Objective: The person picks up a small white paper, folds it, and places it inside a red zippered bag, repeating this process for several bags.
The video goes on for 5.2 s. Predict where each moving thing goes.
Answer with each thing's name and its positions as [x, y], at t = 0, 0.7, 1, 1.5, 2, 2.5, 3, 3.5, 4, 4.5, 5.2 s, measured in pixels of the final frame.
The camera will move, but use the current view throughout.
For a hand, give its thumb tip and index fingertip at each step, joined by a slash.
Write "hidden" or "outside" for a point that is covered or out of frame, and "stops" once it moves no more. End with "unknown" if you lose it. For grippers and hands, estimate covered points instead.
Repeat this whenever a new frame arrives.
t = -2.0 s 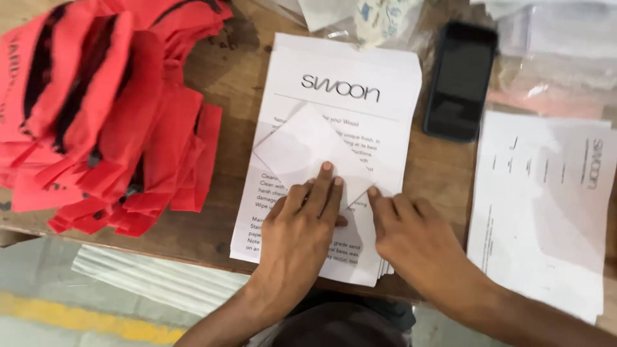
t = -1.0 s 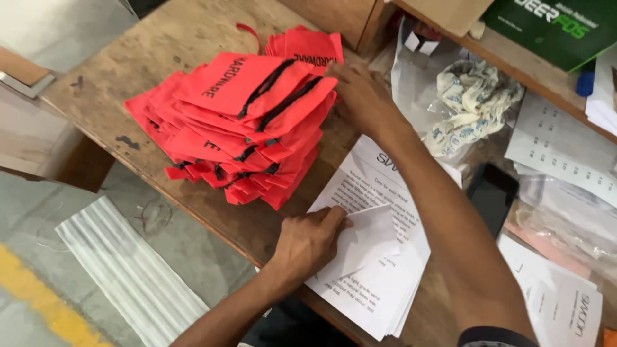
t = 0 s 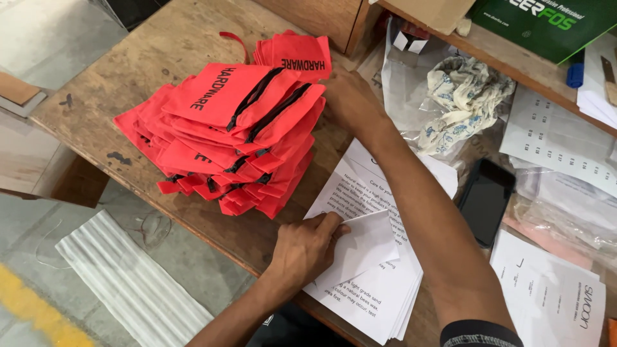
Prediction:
folded white paper: [364, 246] [361, 244] [398, 305] [512, 257] [461, 272] [461, 272] [461, 272] [455, 294] [442, 290] [445, 288] [427, 301]
red zippered hardware bag: hidden [412, 116] [385, 201] [391, 205] [409, 220] [392, 249] [388, 221] [387, 215] [382, 214] [382, 213] [413, 206]
left hand: [344, 228]/[330, 230] [339, 231]/[332, 228] [357, 286]/[370, 273] [436, 263]/[445, 227] [449, 273]/[448, 253] [441, 282]/[443, 262] [410, 264]/[409, 243] [404, 256]/[402, 250] [404, 255]/[399, 252] [415, 240]/[407, 239] [421, 264]/[435, 257]
right hand: [320, 99]/[312, 89] [460, 103]/[460, 90] [416, 265]/[410, 241] [536, 272]/[549, 253] [447, 274]/[427, 261] [450, 269]/[445, 300] [424, 247]/[420, 239] [451, 330]/[464, 314] [436, 319]/[446, 299] [434, 318]/[437, 295] [408, 312]/[409, 289]

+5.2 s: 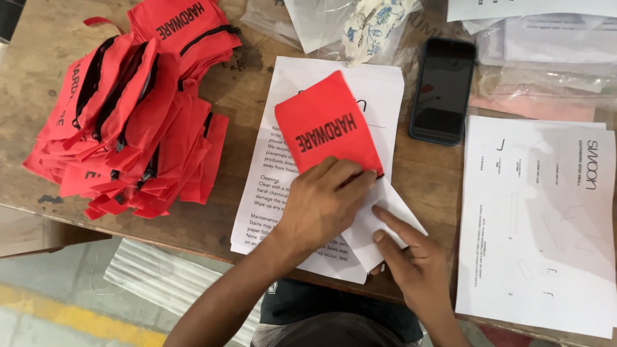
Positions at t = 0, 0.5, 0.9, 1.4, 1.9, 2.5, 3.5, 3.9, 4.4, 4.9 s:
folded white paper: [382, 225] [370, 213] [393, 212] hidden hidden hidden hidden hidden hidden hidden
red zippered hardware bag: [328, 133] [326, 143] [339, 154] [346, 185] [336, 188] outside hidden hidden hidden hidden
white wood care sheet: [284, 178] [284, 178] [284, 178] [284, 178] [284, 178] [284, 178] [284, 178] [306, 170] [304, 165] [298, 162]
left hand: [360, 191]/[369, 178] [330, 202]/[346, 176] [348, 225]/[367, 203] [346, 237]/[364, 212] [341, 247]/[351, 216] [285, 244]/[282, 232] [345, 282]/[342, 249] [305, 234]/[294, 227] [308, 229]/[299, 221] [304, 224]/[299, 217]
right hand: [375, 240]/[372, 216] [368, 239]/[381, 196] [383, 231]/[425, 179] [364, 238]/[365, 215] [379, 236]/[403, 176] [77, 89]/[70, 70] [399, 248]/[398, 225] [448, 242]/[485, 224] [461, 246]/[481, 232] [490, 323]/[504, 272]

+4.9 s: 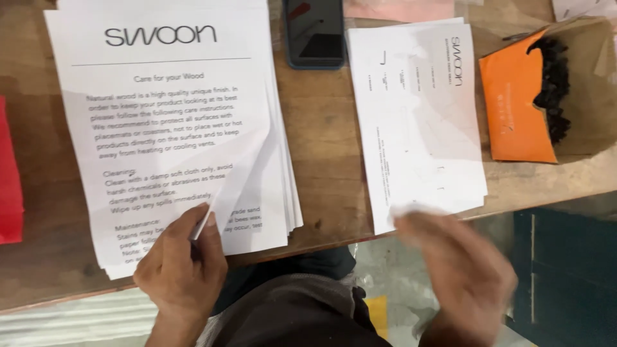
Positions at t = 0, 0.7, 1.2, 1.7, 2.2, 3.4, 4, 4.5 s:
white assembly instruction sheet: [417, 125] [414, 131] [478, 115] [140, 124] [133, 131] [195, 84] [249, 74] [225, 23]
white wood care sheet: [166, 135] [165, 128] [181, 133] [249, 99] [244, 105] [268, 108] hidden hidden
left hand: [208, 210]/[198, 205] [206, 217]/[196, 208] [232, 249]/[239, 224] [250, 250]/[253, 246] [246, 252]/[247, 243] [264, 233]/[237, 192] [52, 167]/outside [14, 142]/outside
right hand: [424, 255]/[423, 200] [396, 246]/[395, 221] [528, 206]/[539, 211] [155, 178]/[200, 177] [279, 250]/[214, 209] [267, 334]/[255, 170] [369, 46]/[363, 48] [322, 55]/[322, 26]

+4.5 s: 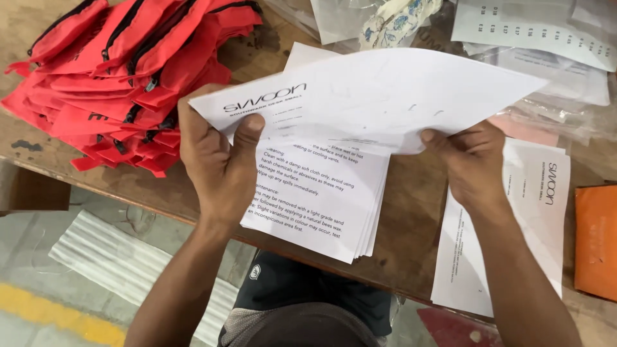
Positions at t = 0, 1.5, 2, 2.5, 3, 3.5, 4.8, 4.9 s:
white assembly instruction sheet: [366, 99] [360, 178] [361, 176] [345, 177] [326, 195] [323, 210] [308, 187] [309, 187]
left hand: [260, 120]/[228, 97] [260, 162]/[262, 146] [259, 162]/[260, 148] [262, 165]/[260, 154] [262, 166]/[261, 154] [261, 172]/[262, 157] [250, 167]/[249, 153] [251, 167]/[249, 153]
right hand: [427, 135]/[433, 117] [452, 214]/[463, 169] [461, 196]/[468, 167] [413, 200]/[413, 180] [375, 228]/[344, 217] [374, 255]/[339, 243] [303, 172]/[308, 128] [306, 170]/[310, 125]

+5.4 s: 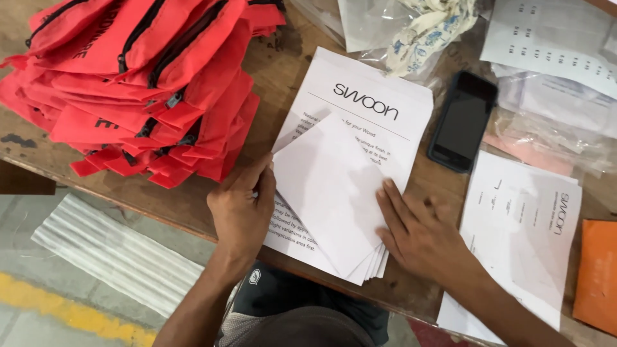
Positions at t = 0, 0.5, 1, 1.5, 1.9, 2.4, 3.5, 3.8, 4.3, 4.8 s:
white assembly instruction sheet: [333, 193] [350, 211] [343, 135] [325, 154] [323, 157] [320, 157] [326, 153] [328, 153] [323, 154] [312, 152]
left hand: [268, 168]/[266, 154] [277, 163]/[263, 134] [352, 235]/[347, 200] [327, 230]/[324, 213] [327, 227]/[323, 213] [318, 235]/[335, 204] [353, 200]/[375, 163] [365, 196]/[361, 153] [354, 196]/[350, 178] [347, 194]/[343, 184]
right hand: [379, 230]/[384, 192] [384, 199]/[372, 187] [384, 172]/[379, 176] [364, 203]/[342, 177] [362, 202]/[340, 180] [360, 202]/[336, 180] [399, 214]/[385, 179] [404, 218]/[389, 183] [387, 199]/[372, 157] [361, 174]/[352, 151]

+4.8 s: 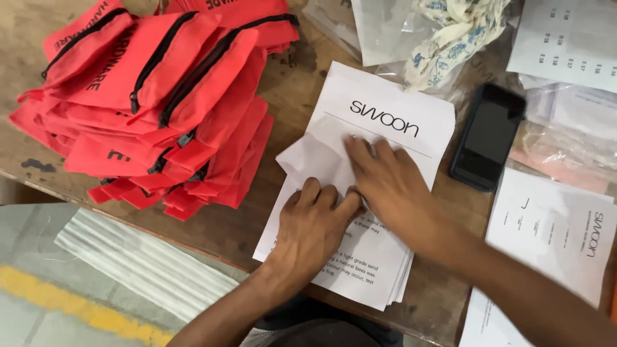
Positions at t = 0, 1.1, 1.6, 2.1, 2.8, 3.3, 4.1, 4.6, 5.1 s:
white assembly instruction sheet: [318, 166] [361, 221] [358, 219] [355, 217] [359, 220] [373, 271] [417, 217] [448, 210] [473, 178]
red zippered hardware bag: hidden hidden hidden hidden outside [340, 176] [336, 171] [366, 190] [338, 198]
left hand: [355, 211]/[350, 200] [325, 200]/[330, 198] [322, 205]/[331, 198] [320, 206]/[330, 196] [329, 205]/[333, 200] [336, 250]/[346, 241] [393, 213]/[394, 199] [363, 262]/[383, 253] [371, 228]/[369, 216]
right hand: [369, 188]/[360, 165] [303, 57]/[285, 20] [287, 52]/[268, 30] [282, 46]/[265, 35] outside [429, 245]/[425, 196] [433, 232]/[423, 216] [435, 203]/[423, 196] [472, 213]/[476, 194]

